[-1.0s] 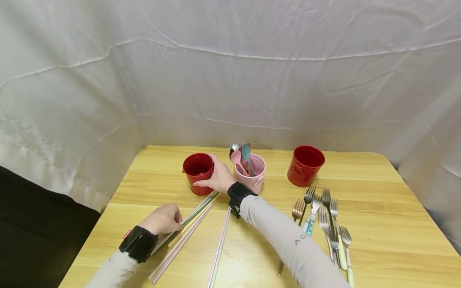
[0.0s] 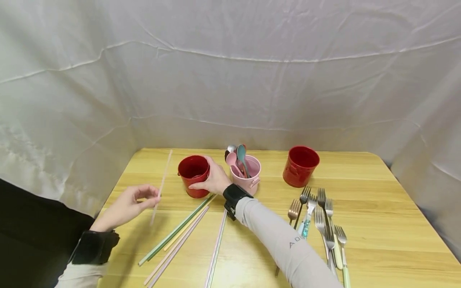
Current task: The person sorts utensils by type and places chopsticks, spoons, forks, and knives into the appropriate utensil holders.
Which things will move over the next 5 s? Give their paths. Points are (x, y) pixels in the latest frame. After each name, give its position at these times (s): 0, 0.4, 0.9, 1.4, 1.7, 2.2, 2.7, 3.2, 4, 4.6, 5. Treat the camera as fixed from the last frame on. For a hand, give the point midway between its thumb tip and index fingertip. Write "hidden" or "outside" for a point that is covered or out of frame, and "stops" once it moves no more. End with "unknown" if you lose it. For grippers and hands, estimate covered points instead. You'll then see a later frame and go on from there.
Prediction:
pale pink chopstick: (161, 189) (154, 147) (182, 144) (202, 154) stops
pale mint chopstick: (177, 227) (177, 227) (177, 227) (177, 227) (177, 227) (177, 227) (181, 224) (176, 221) (166, 219) (161, 191) (164, 152)
left hand: (162, 200) (166, 161) (186, 153) (180, 171) (178, 194) (181, 219) (185, 222) (176, 225) (168, 222) (167, 191) (168, 154)

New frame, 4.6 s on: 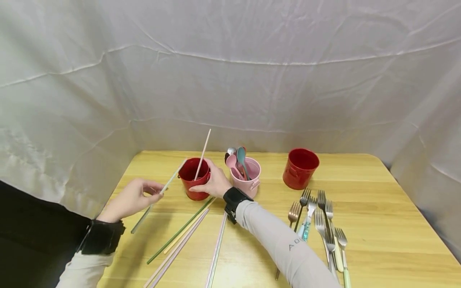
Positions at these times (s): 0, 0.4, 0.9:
pale mint chopstick: (161, 193) (164, 155) (178, 141)
left hand: (167, 193) (168, 156) (182, 141)

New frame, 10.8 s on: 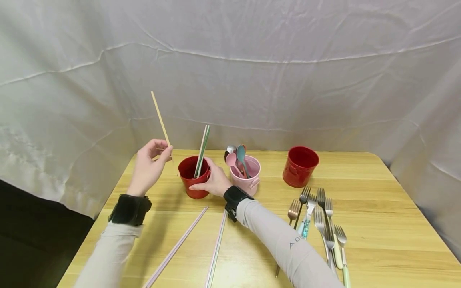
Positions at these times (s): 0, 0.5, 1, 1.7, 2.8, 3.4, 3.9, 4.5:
yellow chopstick: (166, 135) (182, 137) (201, 153) stops
lavender chopstick: (178, 246) (178, 246) (178, 246) (178, 246) (176, 240) (175, 233) (166, 231) hidden
pale pink chopstick: (176, 246) (176, 246) (176, 246) (176, 246) (174, 244) (174, 236) stops
left hand: (173, 148) (186, 146) (182, 162) (180, 214) (182, 236) (181, 233) (177, 226) unknown

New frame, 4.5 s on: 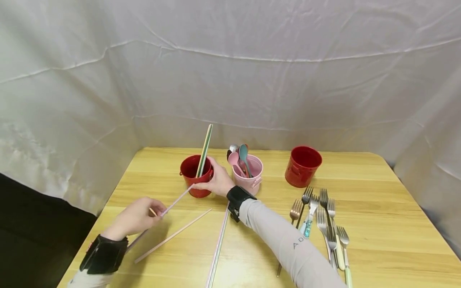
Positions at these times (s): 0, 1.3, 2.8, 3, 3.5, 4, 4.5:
lavender chopstick: hidden (182, 137) (202, 150) stops

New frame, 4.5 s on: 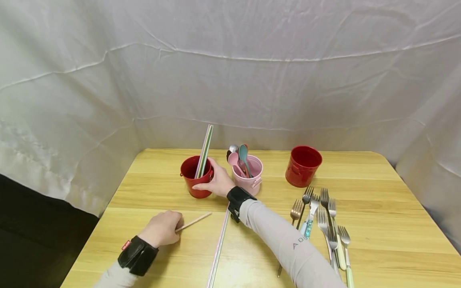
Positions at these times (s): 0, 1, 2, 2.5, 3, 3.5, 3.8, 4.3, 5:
pale pink chopstick: (174, 232) (166, 214) (173, 151) (175, 132) (199, 152) stops
left hand: (178, 233) (168, 216) (175, 156) (179, 138) (186, 148) (184, 161) (181, 176) (187, 207) (216, 237)

